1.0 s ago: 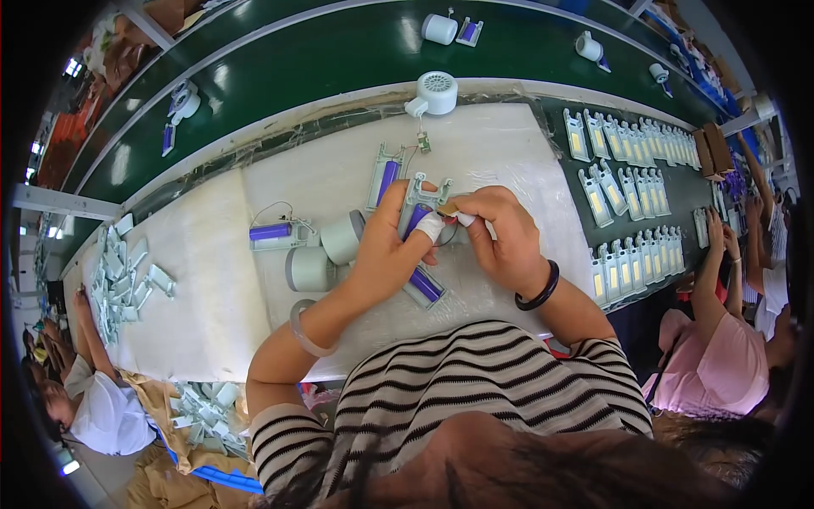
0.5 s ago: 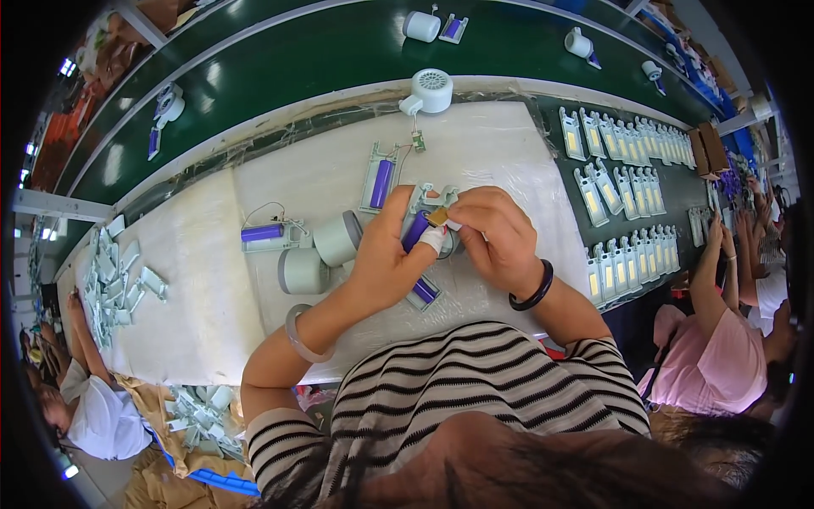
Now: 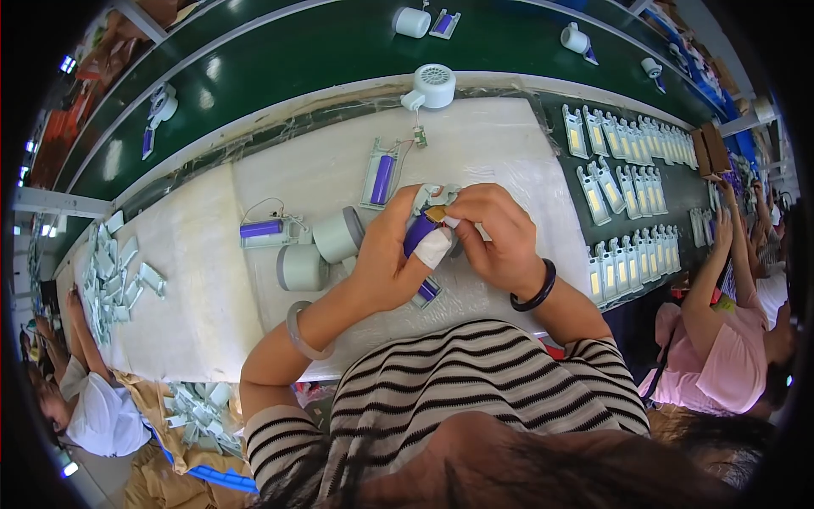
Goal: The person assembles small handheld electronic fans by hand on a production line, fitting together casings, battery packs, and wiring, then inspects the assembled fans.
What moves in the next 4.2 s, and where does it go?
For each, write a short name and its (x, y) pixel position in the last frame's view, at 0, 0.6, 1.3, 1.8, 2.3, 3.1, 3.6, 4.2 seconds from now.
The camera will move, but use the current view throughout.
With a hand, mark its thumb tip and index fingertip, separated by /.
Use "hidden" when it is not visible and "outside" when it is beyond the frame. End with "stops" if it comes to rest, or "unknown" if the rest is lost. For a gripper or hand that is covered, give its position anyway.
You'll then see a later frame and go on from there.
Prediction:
mint handheld fan assembly with purple battery: (429, 221) (430, 218) (471, 193) (473, 198) (453, 155) (222, 75) (171, 94) (171, 94)
mint handheld fan assembly with purple battery: (424, 23) (424, 23) (424, 23) (424, 23) (424, 23) (334, 32) (337, 39) (299, 53)
left hand: (442, 232)/(436, 194) (439, 220)/(435, 198) (421, 198)/(413, 177) (422, 202)/(416, 182) (391, 162)/(381, 148) (239, 64)/(219, 61) (312, 99)/(313, 86) (331, 82)/(321, 63)
right hand: (461, 219)/(454, 209) (458, 223)/(453, 210) (448, 228)/(451, 175) (450, 231)/(448, 183) (438, 195)/(432, 143) (361, 18)/(364, 4) (349, 36)/(356, 16) (338, 49)/(334, 49)

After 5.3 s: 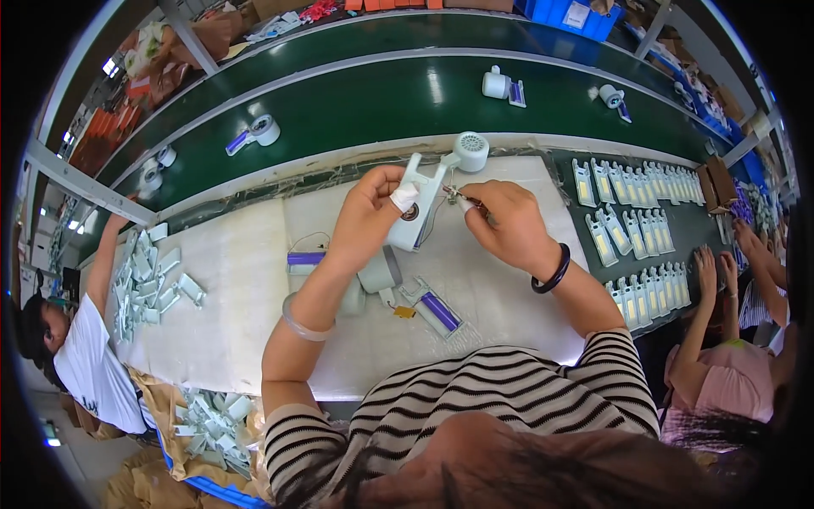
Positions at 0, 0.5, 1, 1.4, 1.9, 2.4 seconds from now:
left hand: (424, 201)/(415, 175) (412, 195)/(433, 183) (425, 209)/(429, 200) (434, 228)/(432, 201) (436, 238)/(434, 212) (437, 238)/(435, 206)
right hand: (472, 207)/(466, 193) (467, 228)/(457, 211) (468, 216)/(463, 203) (460, 224)/(452, 212) (463, 227)/(452, 217) (464, 227)/(455, 218)

